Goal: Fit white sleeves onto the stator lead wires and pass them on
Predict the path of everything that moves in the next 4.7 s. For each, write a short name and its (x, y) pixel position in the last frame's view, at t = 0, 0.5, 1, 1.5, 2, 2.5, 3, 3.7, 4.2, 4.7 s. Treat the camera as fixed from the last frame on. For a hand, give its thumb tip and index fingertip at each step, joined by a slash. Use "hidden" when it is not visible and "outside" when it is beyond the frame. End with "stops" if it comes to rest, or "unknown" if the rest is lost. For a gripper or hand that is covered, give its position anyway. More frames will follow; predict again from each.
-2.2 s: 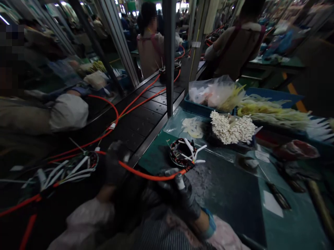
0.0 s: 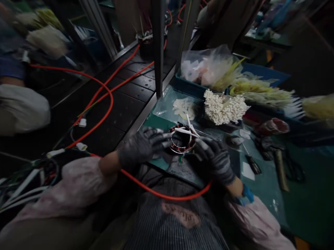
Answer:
ring stator with orange cable: (182, 140) (177, 144) (179, 144) (185, 142) (194, 143) (188, 142) (185, 141) stops
white insulation paper piece: hidden hidden hidden hidden hidden hidden (179, 105) (180, 102) (171, 158) (167, 163)
left hand: (160, 153)/(167, 148) (172, 152)/(174, 149) (167, 148)/(167, 147) (167, 147)/(171, 147) (194, 173)/(201, 156) (195, 160)/(196, 158) (173, 108)/(173, 107) (172, 110)/(175, 97) (170, 155)/(176, 154) (168, 156)/(178, 150)
right hand: (194, 151)/(192, 141) (178, 145)/(178, 146) (180, 145)/(178, 149) (194, 160)/(195, 151) (197, 171)/(200, 167) (216, 154)/(220, 151) (202, 142)/(193, 140) unknown

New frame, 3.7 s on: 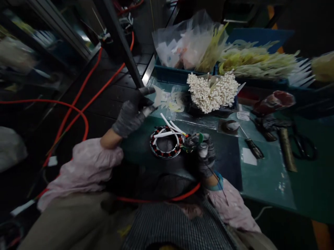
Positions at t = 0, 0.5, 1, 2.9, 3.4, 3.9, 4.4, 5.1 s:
ring stator with orange cable: (166, 142) (167, 142) (166, 142) (175, 158) (177, 165) (184, 161) (188, 159) (174, 139)
white insulation paper piece: (158, 97) (159, 160) (157, 165) (163, 178) (164, 182) hidden hidden hidden
left hand: (152, 107)/(153, 92) (159, 156)/(166, 153) (160, 156)/(168, 149) (166, 169)/(175, 151) (168, 173)/(181, 157) (181, 168)/(179, 146) (183, 166)/(190, 147) (171, 145)/(173, 134)

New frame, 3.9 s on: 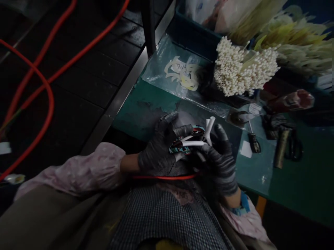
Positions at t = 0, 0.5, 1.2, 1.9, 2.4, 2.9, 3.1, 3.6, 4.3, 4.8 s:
ring stator with orange cable: (189, 142) (194, 141) (182, 118) stops
white cable tie: hidden hidden hidden hidden hidden (204, 140) (201, 139) (186, 117) (188, 131) (189, 131)
left hand: (183, 149)/(189, 125) (187, 147)/(203, 129) (177, 123)/(182, 112) (169, 128)/(180, 129) (183, 130)/(180, 128) (183, 132)/(183, 128) (184, 132)/(185, 128) (185, 131)/(186, 131) (185, 132)/(183, 130) (184, 130)/(181, 130)
right hand: (196, 148)/(209, 125) (195, 146)/(213, 125) (187, 119)/(181, 115) (197, 129)/(195, 123) (240, 91)/(249, 89) (257, 128)/(259, 130) (231, 147)/(230, 146) (184, 122)/(183, 119) (191, 124)/(189, 120) (193, 123)/(191, 120)

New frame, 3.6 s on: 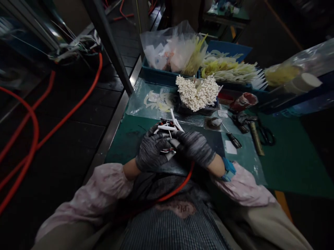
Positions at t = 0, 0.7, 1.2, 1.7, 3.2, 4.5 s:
white cable tie: (171, 135) (174, 147) (176, 147) (175, 148) (184, 137) (181, 126)
left hand: (173, 148)/(174, 147) (173, 149)/(171, 148) (173, 147)/(170, 147) (172, 149)/(171, 148) (159, 149)/(160, 145) (164, 153)/(162, 148)
right hand: (170, 141)/(169, 138) (175, 141)/(173, 137) (176, 140)/(175, 137) (178, 161)/(174, 160) (183, 97)/(182, 92) unknown

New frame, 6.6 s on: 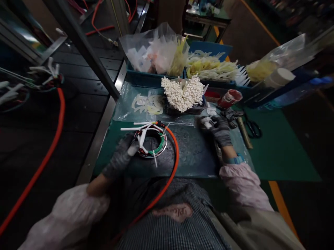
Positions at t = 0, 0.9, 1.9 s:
ring stator with orange cable: (152, 141) (156, 159) (171, 149)
white cable tie: (166, 128) (182, 168) hidden
white cable tie: (155, 159) (163, 188) (177, 178)
left hand: (142, 139)/(144, 133) (148, 163)/(152, 145) (172, 147)/(173, 135)
right hand: (206, 120)/(210, 120) (170, 180)/(164, 171) unknown

